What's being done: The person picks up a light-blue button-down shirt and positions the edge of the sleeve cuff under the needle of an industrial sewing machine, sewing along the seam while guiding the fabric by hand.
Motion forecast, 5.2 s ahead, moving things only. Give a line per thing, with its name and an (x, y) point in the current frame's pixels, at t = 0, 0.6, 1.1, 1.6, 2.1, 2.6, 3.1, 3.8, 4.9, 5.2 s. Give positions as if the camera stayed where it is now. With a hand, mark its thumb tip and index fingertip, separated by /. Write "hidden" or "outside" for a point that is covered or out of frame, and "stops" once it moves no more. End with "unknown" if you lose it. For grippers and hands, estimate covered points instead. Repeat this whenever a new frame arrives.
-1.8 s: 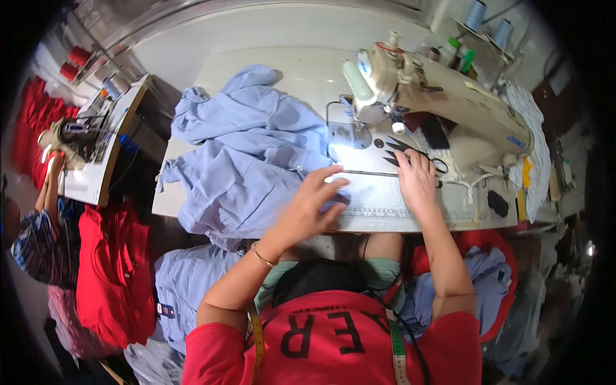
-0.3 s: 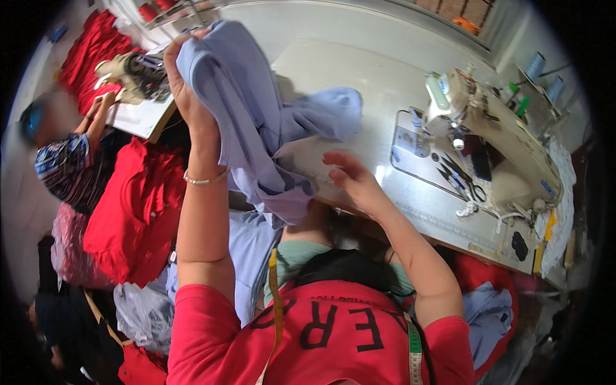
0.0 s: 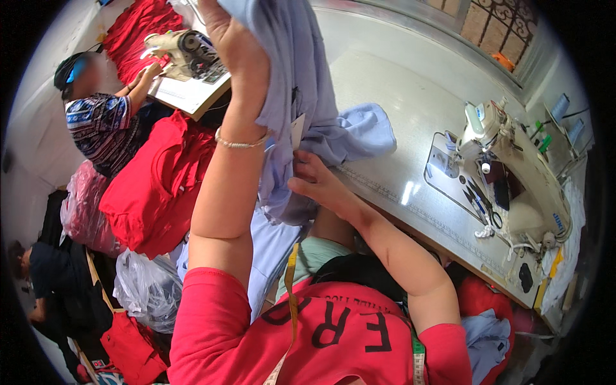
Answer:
light-blue button-down shirt: (294, 101) (325, 137) (402, 221) (434, 341) (392, 213) (399, 205) (400, 205) (394, 207) stops
left hand: outside (152, 9)/outside (232, 63)/(246, 26) (107, 113)/(112, 93) (349, 122)/(357, 123) (398, 184)/(400, 170) (403, 192)/(400, 177) (406, 185)/(404, 180) (406, 180)/(410, 175) (404, 191)/(414, 176)
right hand: (287, 182)/(290, 156) (521, 119)/(506, 98) unknown

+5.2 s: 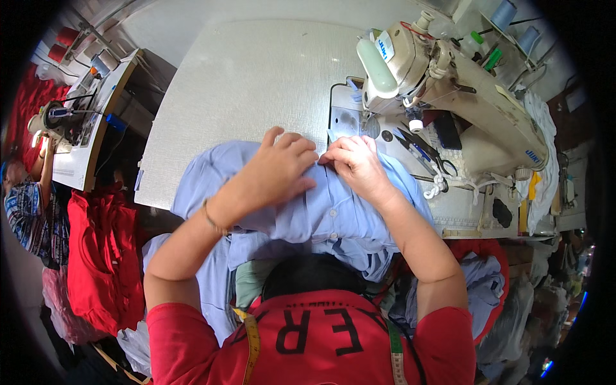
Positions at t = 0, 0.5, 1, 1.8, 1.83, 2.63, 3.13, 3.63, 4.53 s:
light-blue button-down shirt: (308, 212) (307, 201) (319, 207) (310, 197) (310, 196) (316, 195) (301, 200) (290, 206) (315, 207)
left hand: (310, 185)/(317, 160) (330, 210)/(323, 176) (328, 209)/(323, 176) (336, 244)/(334, 216) (337, 243)/(334, 214) (332, 240)/(335, 215) (339, 238)/(339, 218) (350, 233)/(343, 216) (248, 196)/(247, 183)
right hand: (332, 163)/(326, 162) (333, 160)/(328, 152) (333, 162)/(326, 161) (332, 160)/(325, 162) (332, 160)/(325, 163) (327, 165)/(326, 157) (326, 161)/(328, 157) (342, 145)/(341, 140) (328, 152)/(331, 145)

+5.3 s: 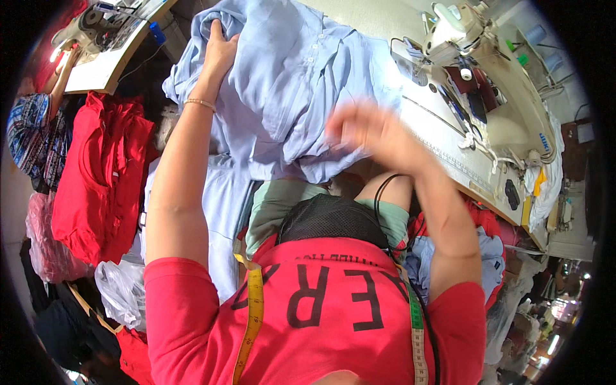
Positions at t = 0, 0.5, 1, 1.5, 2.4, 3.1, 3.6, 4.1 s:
light-blue button-down shirt: (289, 87) (292, 99) (285, 78) (268, 84) (107, 215) (268, 191) stops
left hand: (240, 33)/(216, 19) (220, 36)/(207, 27) (209, 40)/(192, 34) (128, 104)/(125, 89) unknown
right hand: (341, 137)/(327, 129) (405, 74)/(391, 58) (331, 108)/(337, 105) (327, 47)/(344, 32) (123, 7)/(114, 10) (307, 156)/(301, 148) (466, 287)/(471, 284) (466, 318)/(462, 322)

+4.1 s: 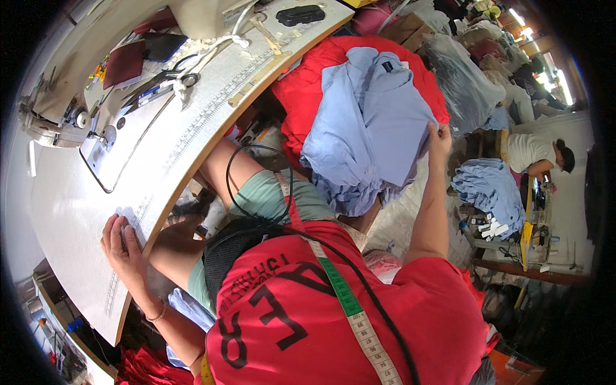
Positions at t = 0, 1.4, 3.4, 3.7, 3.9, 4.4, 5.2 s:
light-blue shirt with hang tag: (375, 120) (382, 120) hidden (67, 235) (37, 289) (93, 233) (102, 227)
light-blue garment: hidden hidden hidden (264, 220) (264, 220) (264, 220) (301, 118)
left hand: (126, 228)/(121, 219) (124, 228)/(118, 217) (243, 259)/(140, 147) (113, 319)/(82, 309) unknown
right hand: (430, 122)/(432, 128) (446, 134)/(447, 135) unknown

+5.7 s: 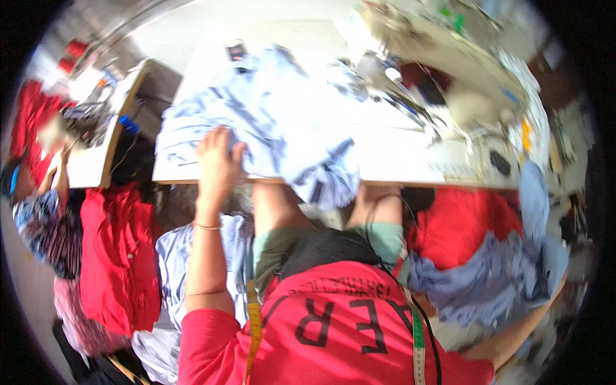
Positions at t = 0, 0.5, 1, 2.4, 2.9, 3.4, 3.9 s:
light-blue shirt with hang tag: (269, 125) (247, 124) (266, 109) (284, 133) stops
light-blue garment: (537, 231) (504, 229) stops
left hand: (240, 146)/(226, 130) (217, 160)/(210, 165) (242, 113)/(219, 104) unknown
right hand: (549, 264)/(550, 259) (356, 149)/(346, 135) (296, 107)/(298, 86) outside outside (343, 258)/(340, 235) (333, 161)/(335, 155)

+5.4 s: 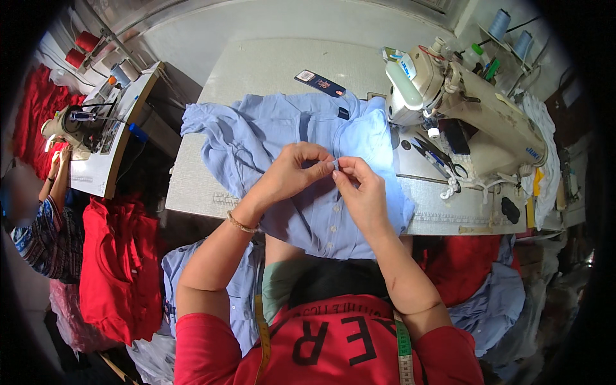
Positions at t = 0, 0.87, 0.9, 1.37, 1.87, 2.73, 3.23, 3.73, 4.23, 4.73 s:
light-blue shirt with hang tag: (308, 159) (308, 162) (308, 162) (306, 162) (306, 162) (311, 159) (276, 153) (291, 158) stops
left hand: (334, 168)/(329, 166) (330, 174)/(325, 171) (330, 175)/(325, 172) (325, 182)/(323, 169) (327, 187)/(322, 181) (319, 182)/(318, 178) (343, 128)/(343, 123) (374, 161)/(374, 157) (373, 165)/(374, 161) (374, 166)/(374, 163)
right hand: (335, 173)/(339, 164) (335, 175)/(330, 172) (335, 175)/(330, 173) (336, 178)/(330, 177) (332, 186)/(330, 187) (365, 204)/(366, 182) (332, 156)/(331, 133) (393, 160)/(391, 148) (390, 154)/(392, 152) (378, 143)/(380, 145)

